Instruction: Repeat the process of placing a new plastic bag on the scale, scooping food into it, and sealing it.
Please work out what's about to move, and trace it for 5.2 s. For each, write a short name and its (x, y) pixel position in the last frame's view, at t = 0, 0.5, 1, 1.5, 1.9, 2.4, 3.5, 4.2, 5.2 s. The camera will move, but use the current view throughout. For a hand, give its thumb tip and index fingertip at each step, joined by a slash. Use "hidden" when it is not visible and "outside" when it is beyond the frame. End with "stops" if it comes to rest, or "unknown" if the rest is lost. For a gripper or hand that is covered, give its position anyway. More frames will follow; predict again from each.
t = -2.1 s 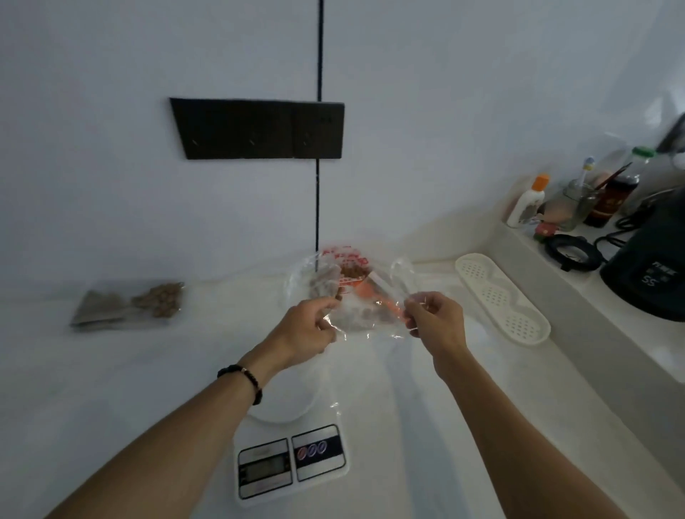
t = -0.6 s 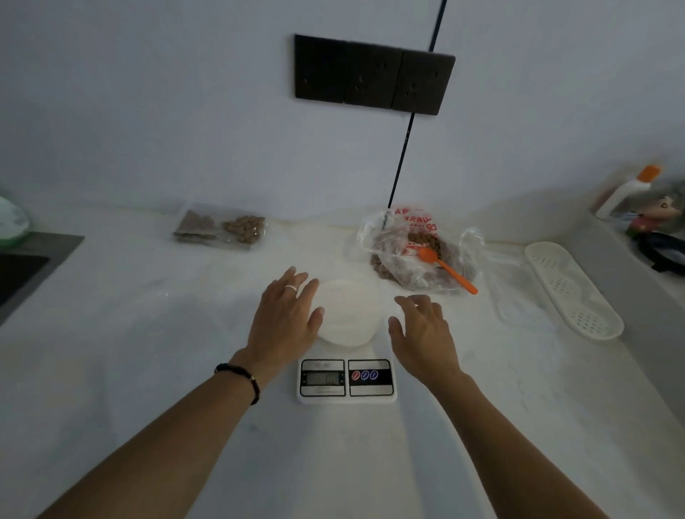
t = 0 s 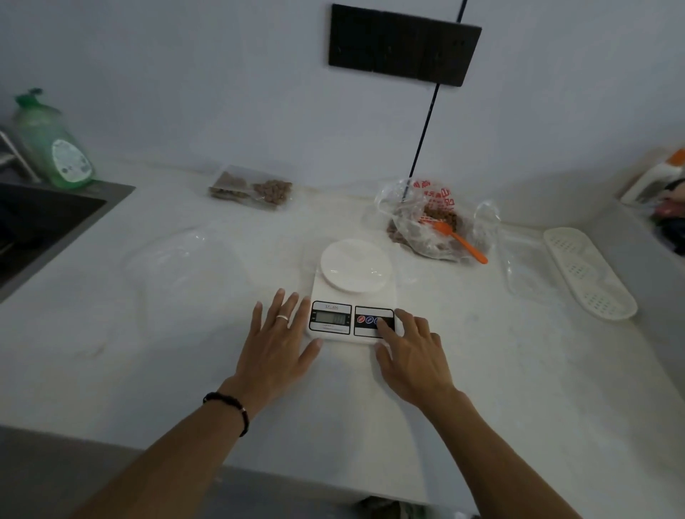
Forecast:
small clear zip bag: (356, 266) (356, 266) (356, 266) (356, 266) (356, 266) (398, 248) (393, 232) (403, 237) (412, 231)
orange plastic spoon: (459, 241) (459, 241) (459, 241) (459, 241) (459, 241) (459, 241) (459, 241) (459, 241) (449, 220)
left hand: (319, 333)/(301, 308) (320, 338)/(303, 307) (323, 339)/(306, 308) (364, 300)/(346, 262) (393, 251)/(387, 216) (411, 260)/(400, 212) (423, 245)/(423, 172) (419, 261)/(416, 206) (428, 256)/(422, 210)
right hand: (378, 343)/(380, 320) (371, 339)/(372, 321) (378, 340)/(386, 311) (406, 301)/(417, 272) (425, 260)/(434, 244) (417, 252)/(413, 248) (419, 221)/(410, 214) (409, 228)/(412, 234) (468, 228)/(460, 233)

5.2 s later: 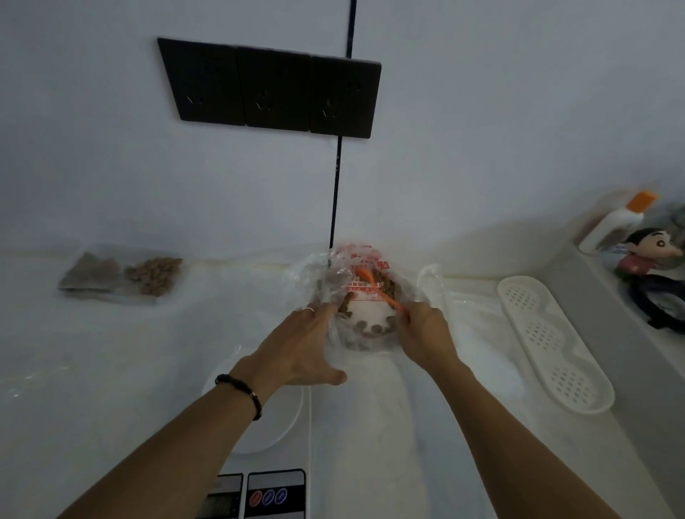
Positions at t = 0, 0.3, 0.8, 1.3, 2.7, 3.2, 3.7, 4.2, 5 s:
small clear zip bag: (326, 337) (321, 337) (316, 342) (327, 326) (335, 321) (334, 320) (318, 324) (314, 325) (313, 312)
orange plastic spoon: (383, 294) (381, 287) (364, 320) (388, 313) (393, 299) (409, 299) (387, 309) (377, 320) (354, 305)
left hand: (350, 375)/(341, 300) (342, 375)/(329, 303) (337, 380)/(325, 308) (351, 361)/(330, 299) (370, 352)/(345, 292) (366, 352)/(346, 292) (344, 360)/(329, 295) (342, 357)/(325, 298) (353, 331)/(324, 276)
right hand: (405, 311)/(396, 315) (390, 293)/(376, 277) (384, 328)/(370, 322) (416, 331)/(401, 324) (405, 312)/(401, 305) (435, 308)/(415, 304) (409, 313)/(390, 308) (406, 343)/(384, 336) (399, 305)/(363, 302)

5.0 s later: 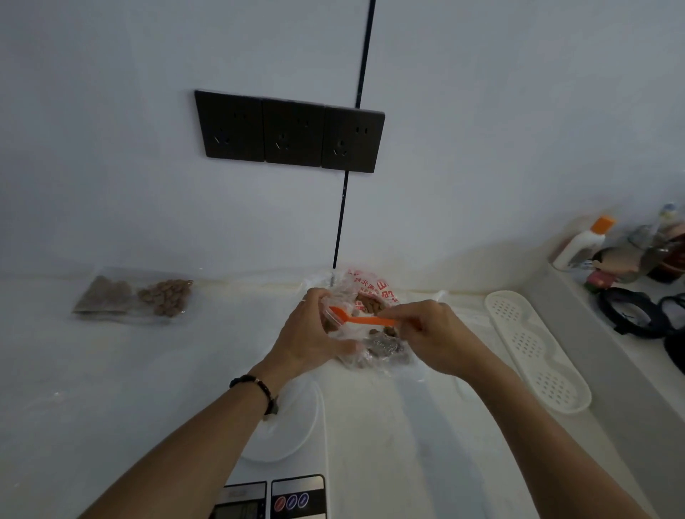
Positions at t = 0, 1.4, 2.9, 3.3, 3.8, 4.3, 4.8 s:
small clear zip bag: (332, 326) (339, 338) (346, 332) (346, 344) (334, 347) (345, 339) (341, 338)
orange plastic spoon: (364, 320) (381, 345) (407, 301) (412, 341) (385, 360) (406, 332) (370, 336)
left hand: (364, 344)/(335, 294) (367, 362)/(341, 304) (372, 355)/(343, 300) (377, 366)/(343, 312) (361, 374)/(334, 315) (372, 364)/(344, 307) (379, 357)/(346, 304)
right hand: (405, 319)/(373, 316) (407, 350)/(388, 350) (453, 308)/(425, 297) (445, 345)/(423, 346) (409, 368)/(392, 366) (447, 351)/(424, 341) (411, 333)/(379, 331)

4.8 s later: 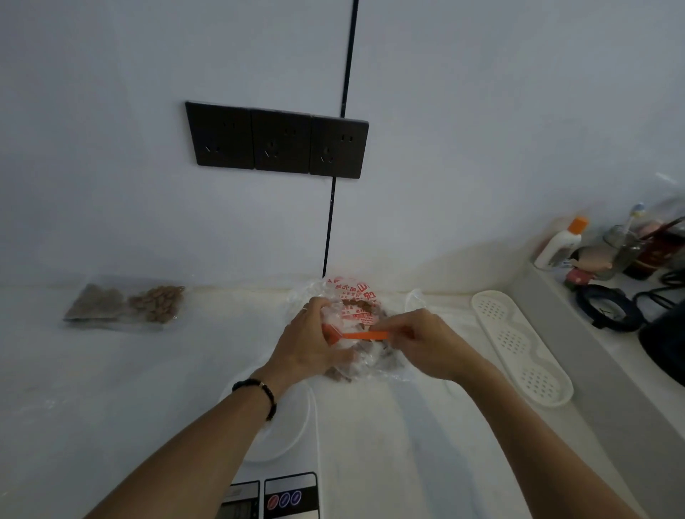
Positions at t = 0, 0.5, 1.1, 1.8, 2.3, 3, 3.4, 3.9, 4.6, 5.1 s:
small clear zip bag: (331, 337) (337, 339) (312, 383) (270, 411) (262, 433) (262, 433) (262, 433) (262, 433) (256, 405) (257, 391)
orange plastic spoon: (359, 335) (389, 332) (370, 352) stops
left hand: (367, 355)/(335, 305) (369, 364)/(341, 303) (345, 418)/(339, 321) (253, 436)/(257, 367) (242, 448)/(248, 390) outside/(206, 438) (216, 500)/(228, 416) (314, 407)/(314, 369) (298, 342)/(292, 350) (265, 325)/(264, 339)
right hand: (397, 331)/(367, 330) (412, 335)/(398, 332) (325, 370)/(339, 348) (340, 427)/(344, 410) (324, 431)/(350, 392) (295, 494)/(321, 431) (308, 469)/(338, 417) (341, 421)/(369, 400) (312, 360)/(305, 362) (286, 334)/(284, 352)

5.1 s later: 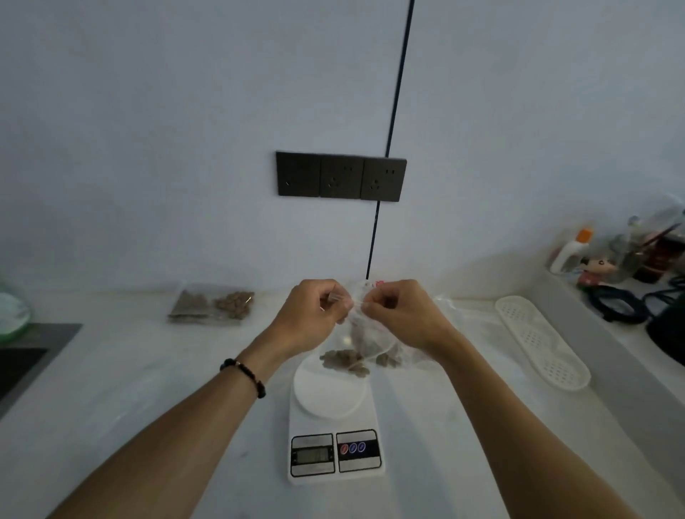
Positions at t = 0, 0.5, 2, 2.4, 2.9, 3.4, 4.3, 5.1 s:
small clear zip bag: (349, 340) (340, 345) (296, 327) (280, 332) (243, 295) (220, 304) (220, 307) (206, 303)
left hand: (348, 300)/(349, 308) (334, 291)/(336, 300) (276, 284)/(278, 293) (266, 283)/(271, 293) (219, 303)/(216, 297) (186, 285)/(185, 268) (197, 306)/(201, 296) (406, 334)/(404, 308)
right hand: (364, 305)/(365, 315) (371, 298)/(370, 310) (295, 282)/(294, 290) (285, 288)/(282, 293) (258, 250)/(252, 256) (251, 297)/(244, 297) (247, 293)/(258, 286) (448, 327)/(459, 308)

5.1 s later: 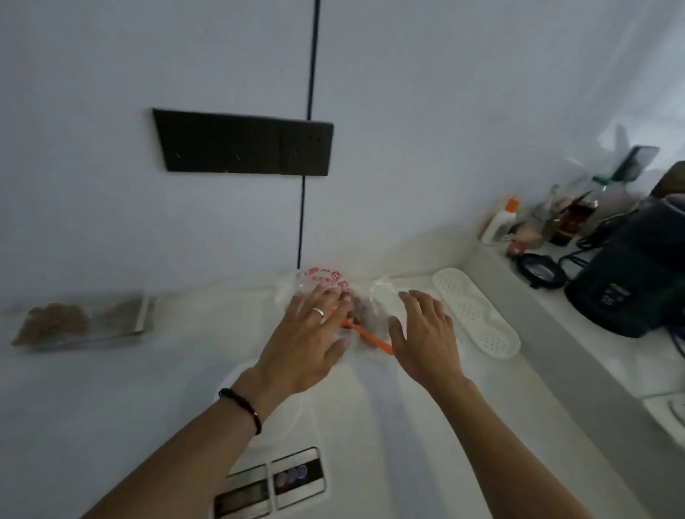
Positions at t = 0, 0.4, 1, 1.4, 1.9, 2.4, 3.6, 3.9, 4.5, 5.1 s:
small clear zip bag: hidden (445, 319) (443, 313) (450, 310) (369, 320) (265, 383) (263, 405) stops
left hand: (346, 338)/(343, 305) (439, 358)/(438, 326) (431, 343)/(432, 338) (420, 290)/(431, 299) (321, 294)/(319, 297) (205, 367)/(198, 348) (231, 451)/(225, 413) outside/(211, 469) outside/(205, 481) outside/(212, 480)
right hand: (393, 321)/(402, 298) (456, 359)/(453, 321) (464, 355)/(462, 350) (464, 316)/(462, 311) (419, 324)/(411, 312) (322, 384)/(329, 378) (318, 421)/(316, 400) (331, 494)/(319, 462) outside/(315, 490) (321, 501)/(305, 468)

